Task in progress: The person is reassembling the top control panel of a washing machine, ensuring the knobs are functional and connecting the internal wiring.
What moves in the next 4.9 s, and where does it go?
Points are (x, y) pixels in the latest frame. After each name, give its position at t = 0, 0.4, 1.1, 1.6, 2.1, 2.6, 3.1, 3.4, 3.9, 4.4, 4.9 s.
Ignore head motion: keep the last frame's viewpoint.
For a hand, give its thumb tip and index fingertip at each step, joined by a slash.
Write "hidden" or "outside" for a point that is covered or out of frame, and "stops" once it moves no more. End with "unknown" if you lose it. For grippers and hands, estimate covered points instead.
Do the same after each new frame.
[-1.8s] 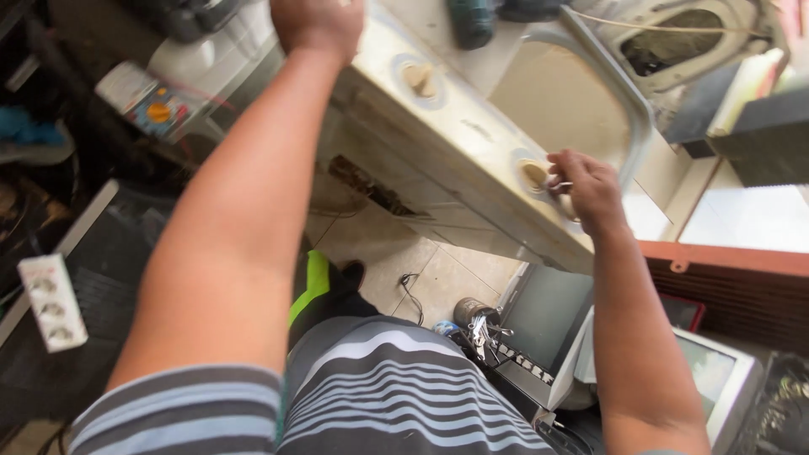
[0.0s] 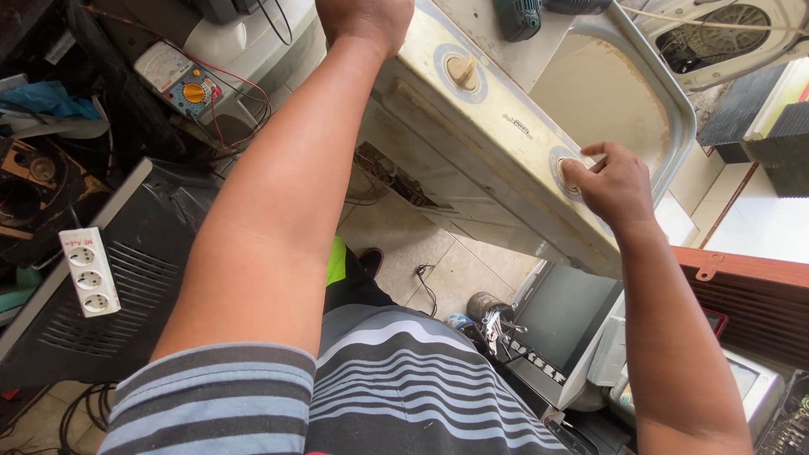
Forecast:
cream washing machine control panel: (516, 129) (516, 129) (516, 129) (516, 129) (517, 141) (533, 134) (522, 144) (528, 149) (547, 170) (460, 220) (457, 209)
cream selector knob: (570, 173) (567, 168) (562, 172) (554, 171) (537, 174) (537, 174) (530, 182) (531, 188) (526, 244) hidden hidden
right hand: (566, 168)/(580, 157) (570, 174)/(562, 156) (565, 148)/(575, 184) (584, 169)/(579, 155) (670, 233)/(634, 239) (669, 237)/(654, 242) (646, 213)/(631, 245) (668, 220)/(645, 247) (703, 296)/(696, 289) (699, 247)/(704, 240) (524, 158)/(510, 163)

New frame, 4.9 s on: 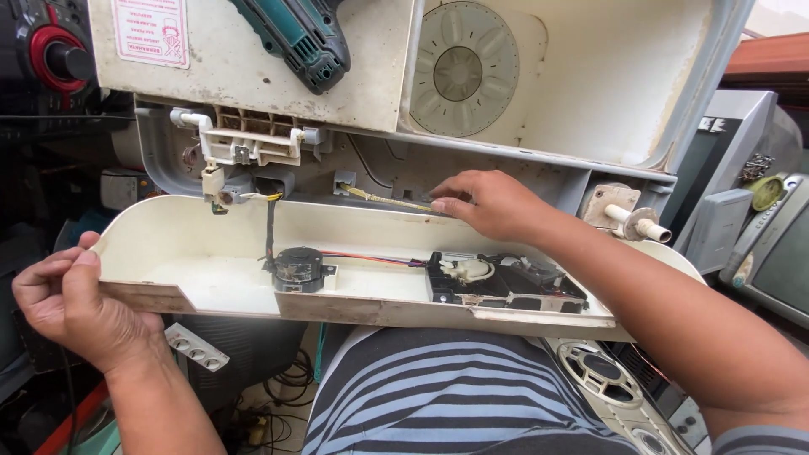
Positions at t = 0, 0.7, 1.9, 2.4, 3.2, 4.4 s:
cream washing machine control panel: (394, 272) (393, 265) (397, 267) (396, 266) (401, 263) (414, 276)
thin yellow plastic strap: (392, 201) (396, 210) (396, 217) (395, 215) (393, 222) hidden
left hand: (92, 263)/(67, 271) (90, 258)/(68, 264) (91, 257)/(67, 263) (93, 258)/(71, 261) (97, 258)/(74, 262) outside/(57, 150)
right hand: (436, 204)/(433, 197) (438, 227)/(426, 215) (436, 251)/(421, 248) (431, 257)/(430, 253) (426, 260)/(418, 242) (799, 323)/(716, 235)

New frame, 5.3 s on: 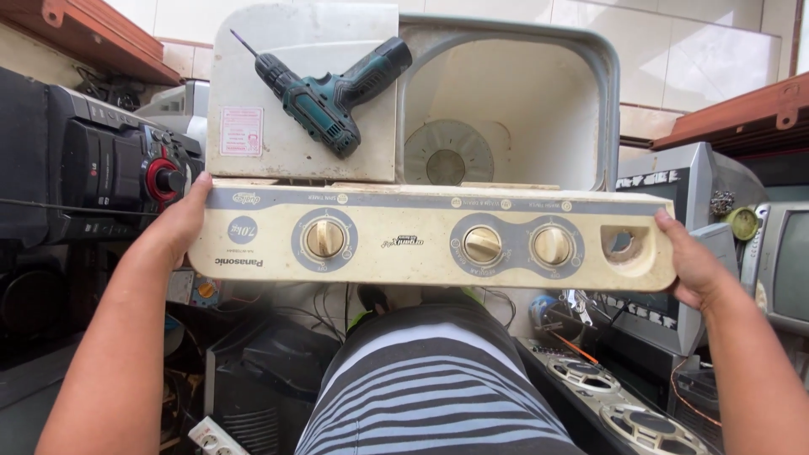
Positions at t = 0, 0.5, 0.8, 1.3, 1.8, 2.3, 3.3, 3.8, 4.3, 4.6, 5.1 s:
cream washing machine control panel: (430, 238) (427, 234) (426, 232) (424, 238) (422, 242) (422, 230) (403, 221) stops
cream selector knob: (482, 245) (475, 239) (475, 239) (470, 244) (464, 246) (470, 231) (465, 222) (464, 224) (464, 229) (472, 224) (471, 219)
left hand: (206, 173)/(232, 207) (203, 170)/(225, 215) (207, 163)/(217, 218) (203, 175)/(223, 214) (195, 183)/(210, 207) (208, 174)/(212, 208) (229, 178)/(223, 181) (229, 176)/(227, 183) unknown
right hand: (656, 211)/(627, 229) (649, 211)/(623, 230) (652, 217)/(626, 230) (647, 209)/(620, 221) (647, 196)/(619, 219) (627, 187)/(648, 171) (462, 231)/(461, 205) (462, 234)/(455, 219) (468, 244)/(462, 221) (481, 232)/(465, 222) (481, 230)/(465, 220)

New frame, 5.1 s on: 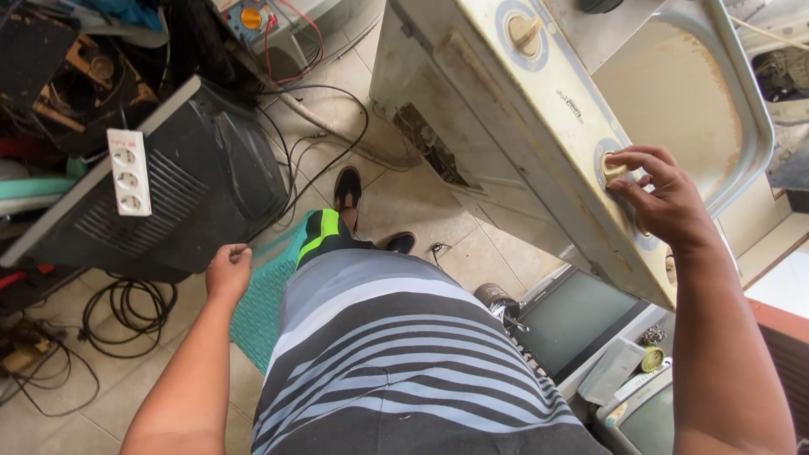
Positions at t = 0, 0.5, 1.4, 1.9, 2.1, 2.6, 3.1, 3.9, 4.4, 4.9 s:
left hand: (247, 252)/(247, 250) (262, 265)/(262, 264) (266, 285)/(266, 288) (282, 306)/(283, 307) (277, 320)/(277, 321) (283, 319)/(282, 320) (275, 318)/(275, 319) (299, 243)/(294, 242) (389, 160)/(390, 156) (430, 127)/(422, 128)
right hand: (612, 184)/(607, 165) (609, 175)/(612, 163) (622, 176)/(611, 167) (624, 171)/(616, 162) (620, 167)/(615, 158) (619, 163)/(615, 157) (616, 171)/(612, 162) (613, 162)/(624, 146) unknown

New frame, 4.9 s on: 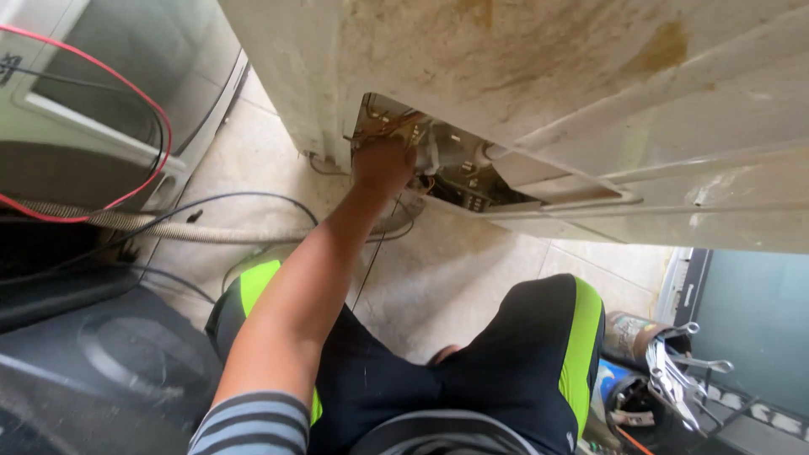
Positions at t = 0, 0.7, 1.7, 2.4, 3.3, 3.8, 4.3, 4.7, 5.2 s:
thin yellow plastic strap: hidden (401, 141) (410, 143) (437, 149) stops
left hand: (414, 146)/(400, 155) (411, 157)/(397, 165) (409, 162)/(396, 164) (432, 163)/(430, 158) (421, 165)/(420, 160) (420, 172)/(417, 165) (418, 170)/(422, 166) (408, 172)/(419, 165) (408, 174)/(418, 165)

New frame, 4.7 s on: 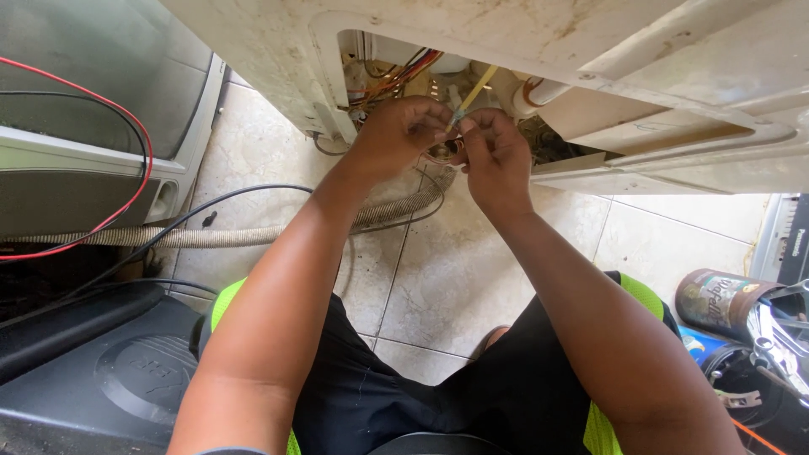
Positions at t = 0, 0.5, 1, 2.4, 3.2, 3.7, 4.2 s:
thin yellow plastic strap: (473, 94) (471, 95) (469, 105) (433, 92) (449, 86) (449, 81) (456, 76)
left hand: (439, 131)/(453, 119) (440, 134)/(451, 120) (423, 123)/(444, 115) (439, 111)/(429, 115) (451, 112)/(435, 117) (448, 109)/(433, 123) (450, 111)/(443, 119)
right hand: (470, 121)/(464, 125) (469, 118)/(462, 122) (473, 119)/(465, 124) (536, 339)/(515, 322) unknown

